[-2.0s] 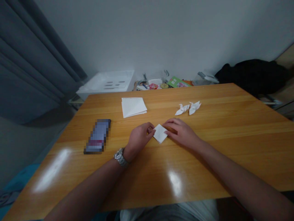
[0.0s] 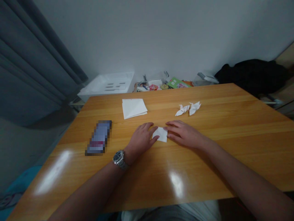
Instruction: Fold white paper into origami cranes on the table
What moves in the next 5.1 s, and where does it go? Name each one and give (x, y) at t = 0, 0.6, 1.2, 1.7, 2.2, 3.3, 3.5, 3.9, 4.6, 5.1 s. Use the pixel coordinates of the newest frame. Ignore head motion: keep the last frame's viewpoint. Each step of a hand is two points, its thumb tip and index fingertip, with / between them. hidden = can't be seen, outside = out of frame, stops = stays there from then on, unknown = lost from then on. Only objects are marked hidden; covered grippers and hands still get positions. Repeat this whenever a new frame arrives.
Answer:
small folded white paper square: (161, 134) (162, 135) (163, 132) (163, 132) (163, 129) (159, 125) stops
left hand: (158, 137)/(158, 128) (160, 138)/(159, 130) (162, 139)/(160, 131) (163, 140)/(162, 133) (163, 141)/(161, 129) (161, 138)/(160, 127) (161, 139)/(160, 128) (161, 143)/(163, 132) stops
right hand: (169, 135)/(163, 129) (169, 135)/(163, 127) (167, 135)/(162, 126) (167, 132)/(163, 125) (167, 131)/(162, 123) (162, 137)/(159, 125) (164, 136)/(161, 124) (165, 135)/(162, 123) stops

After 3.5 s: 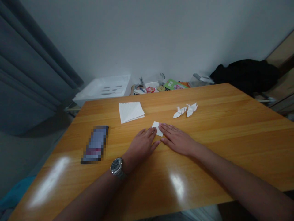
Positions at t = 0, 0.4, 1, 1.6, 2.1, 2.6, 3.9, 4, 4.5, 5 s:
small folded white paper square: (158, 128) (158, 128) (159, 129) (158, 128) (159, 129) (158, 129) (159, 132) (160, 133) (162, 135) (162, 134)
left hand: (160, 142)/(158, 132) (160, 147)/(162, 135) (161, 149)/(164, 136) (161, 147)/(164, 136) (160, 143)/(161, 132) (158, 140)/(157, 130) (158, 140)/(159, 134) (158, 141)/(160, 134) (161, 146)/(165, 136) (163, 149)/(168, 139)
right hand: (162, 140)/(159, 128) (164, 138)/(160, 126) (165, 136)/(161, 125) (165, 138)/(161, 126) (166, 140)/(162, 130) (165, 144)/(159, 137) (167, 136)/(163, 135) (167, 135)/(164, 135) (168, 133)/(165, 133) (167, 131)/(165, 133)

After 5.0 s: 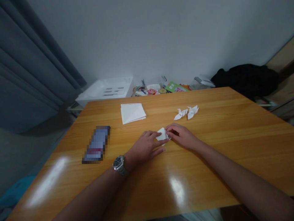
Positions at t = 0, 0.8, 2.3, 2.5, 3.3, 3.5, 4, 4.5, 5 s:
left hand: (164, 150)/(168, 140) (165, 150)/(168, 140) (166, 154)/(169, 142) (166, 154)/(169, 143) (165, 159)/(170, 146) (165, 157)/(170, 146) (165, 157)/(170, 146) (165, 158)/(170, 145) (164, 158)/(169, 149)

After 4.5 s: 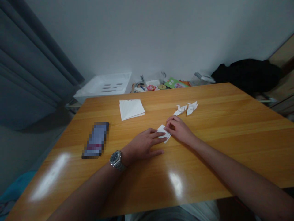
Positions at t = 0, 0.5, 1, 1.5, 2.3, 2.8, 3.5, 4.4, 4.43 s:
left hand: (164, 153)/(168, 140) (163, 153)/(168, 145) (163, 154)/(168, 140) (163, 153)/(168, 141) (162, 153)/(168, 144) (162, 152)/(168, 144) (162, 151)/(168, 143) (158, 138)/(161, 135) (158, 139)/(161, 136)

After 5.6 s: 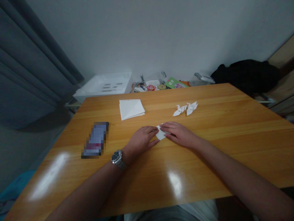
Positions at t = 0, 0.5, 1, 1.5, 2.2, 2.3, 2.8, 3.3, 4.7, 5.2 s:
left hand: (159, 141)/(160, 132) (159, 139)/(160, 132) (160, 139)/(160, 134) (157, 134)/(157, 134) (157, 133)/(157, 131) (157, 134)/(158, 132) (160, 140)/(161, 134) (160, 140)/(160, 133) (163, 145)/(165, 136) (163, 146)/(166, 136)
right hand: (166, 135)/(159, 130) (165, 138)/(158, 130) (164, 137)/(158, 130) (163, 136)/(158, 132) (163, 135)/(159, 135) (164, 135)/(159, 134) (166, 131)/(162, 130) (169, 135)/(163, 131) (171, 133)/(165, 127) (171, 132)/(164, 126)

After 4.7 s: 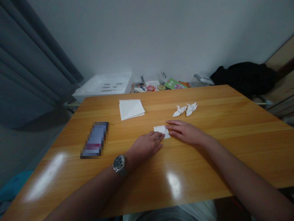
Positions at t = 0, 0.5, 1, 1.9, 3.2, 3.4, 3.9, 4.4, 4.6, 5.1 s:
right hand: (171, 133)/(165, 128) (170, 133)/(164, 127) (171, 131)/(165, 127) (171, 137)/(164, 129) (172, 138)/(164, 130) (171, 136)/(164, 129) (170, 130)/(164, 125) (169, 137)/(161, 127) (169, 139)/(161, 129) (169, 132)/(161, 125)

